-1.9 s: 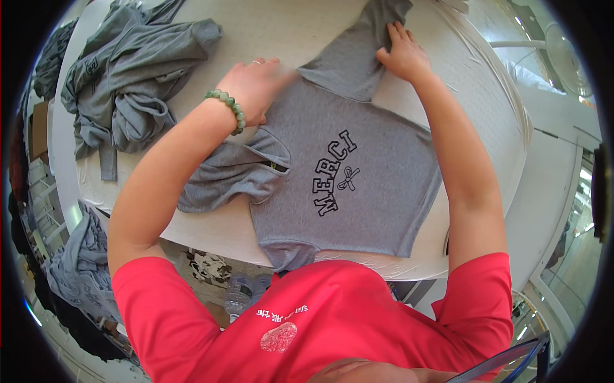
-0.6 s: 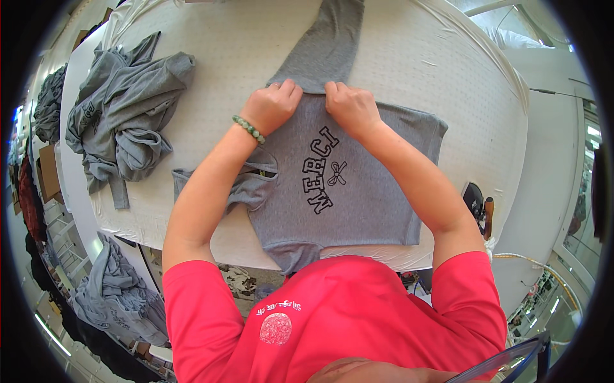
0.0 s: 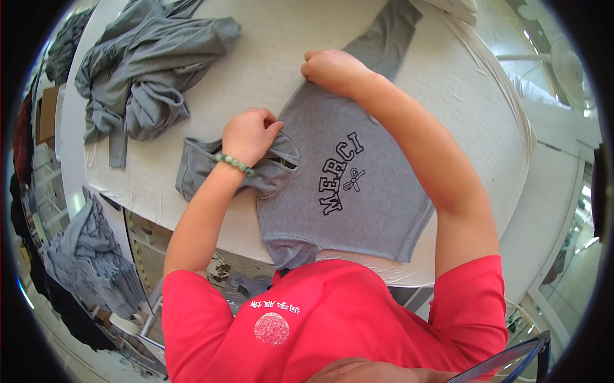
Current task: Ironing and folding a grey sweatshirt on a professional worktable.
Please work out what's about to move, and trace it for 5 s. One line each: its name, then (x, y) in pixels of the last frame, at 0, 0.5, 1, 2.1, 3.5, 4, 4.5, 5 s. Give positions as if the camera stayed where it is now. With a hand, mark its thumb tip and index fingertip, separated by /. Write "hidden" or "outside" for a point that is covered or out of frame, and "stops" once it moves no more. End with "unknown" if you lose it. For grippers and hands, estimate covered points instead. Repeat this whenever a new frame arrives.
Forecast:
grey MERCI hooded sweatshirt: (347, 177) (344, 173) (351, 180) (351, 180) (347, 167) (354, 175) (351, 160) (350, 179)
black steam iron with wooden handle: (472, 239) (472, 239) (472, 239) (336, 120) (320, 225) (269, 221) (269, 240) (321, 246)
left hand: (277, 123)/(269, 124) (276, 116)/(285, 95) (265, 119)/(300, 83) (272, 114)/(294, 89) (253, 184)/(253, 179) (264, 227)/(263, 226) (288, 255)/(283, 255) (272, 258)/(271, 258)
right hand: (312, 74)/(311, 73) (309, 71)/(308, 68) (450, 176)/(468, 162) (343, 109)/(362, 106) (331, 222)/(341, 193) (286, 209)/(295, 189) (283, 229)/(282, 215) (340, 240)/(334, 219)

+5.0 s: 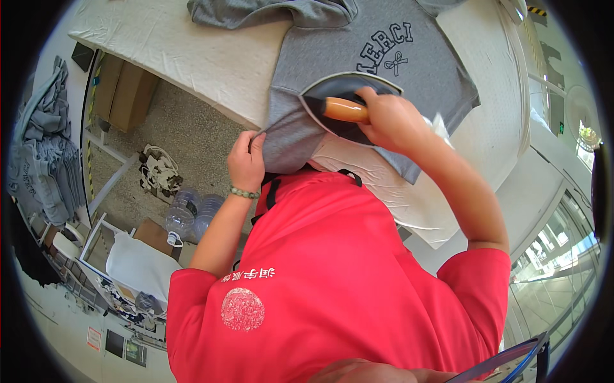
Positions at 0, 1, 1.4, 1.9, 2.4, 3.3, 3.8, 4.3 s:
black steam iron with wooden handle: (352, 109) (437, 188) (414, 176) (408, 170) (416, 159) (470, 52) (462, 151) (462, 160)
left hand: (261, 134)/(258, 137) (383, 186)/(407, 168) (335, 156)/(351, 133) (391, 121)/(411, 107) (458, 105)/(468, 100) (394, 39)/(411, 19) (424, 106)/(443, 90) (410, 165)/(429, 147)
right hand: (364, 120)/(363, 95) (444, 190)/(448, 186) (409, 179)/(420, 167) (400, 184)/(414, 172) (412, 175)/(426, 161) (454, 57)/(453, 57) (469, 156)/(469, 157) (465, 162)/(465, 163)

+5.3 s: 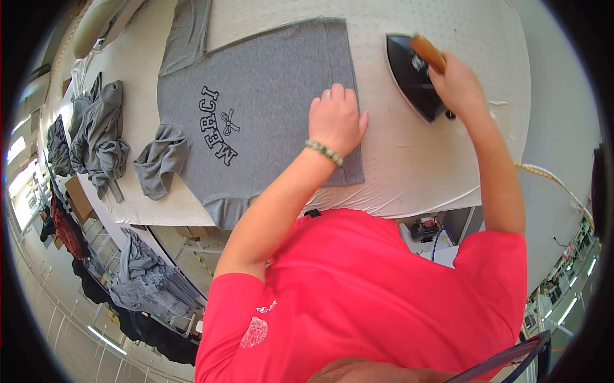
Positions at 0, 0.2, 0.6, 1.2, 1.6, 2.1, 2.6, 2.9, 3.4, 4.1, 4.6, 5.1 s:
grey MERCI hooded sweatshirt: (242, 120) (243, 119) (246, 118) (244, 120) (239, 120) (246, 110) (262, 173) (261, 184) (220, 210) (157, 327) (160, 330) (143, 316)
black steam iron with wooden handle: (418, 75) (428, 109) (393, 91) (376, 128) (423, 109) (443, 112) stops
left hand: (361, 114)/(350, 101) (355, 104)/(345, 98) (325, 105)/(324, 104) (319, 105)/(319, 105) (362, 164)/(372, 135) (206, 184)/(210, 189) (243, 249)/(253, 248) (235, 252)/(244, 252) (206, 268)/(213, 265) (180, 347)/(179, 351) (193, 357)/(190, 359) (150, 343)/(148, 347)
right hand: (432, 66)/(439, 58) (443, 105)/(450, 92) (405, 92)/(413, 74) (384, 151)/(383, 134) (437, 108)/(445, 91) (338, 86)/(332, 58) (193, 111)/(184, 108) (216, 104)/(213, 97) (153, 159)/(159, 147) (96, 287)/(87, 286) (114, 293)/(111, 292) (97, 301)/(91, 297)

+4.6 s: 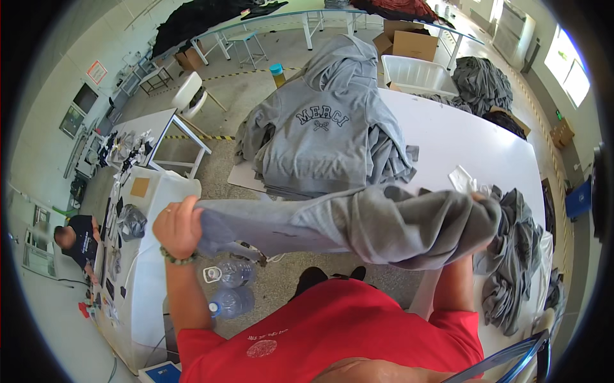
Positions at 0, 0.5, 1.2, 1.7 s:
grey MERCI hooded sweatshirt: (331, 228) (321, 105) (328, 114) (326, 115)
left hand: (192, 202)/(190, 193) (251, 50)/(248, 38) (357, 70)/(356, 56) (292, 127)/(285, 124)
right hand: (460, 200)/(467, 199) (413, 42)/(423, 38) (333, 177)/(350, 161) (374, 165)/(384, 163)

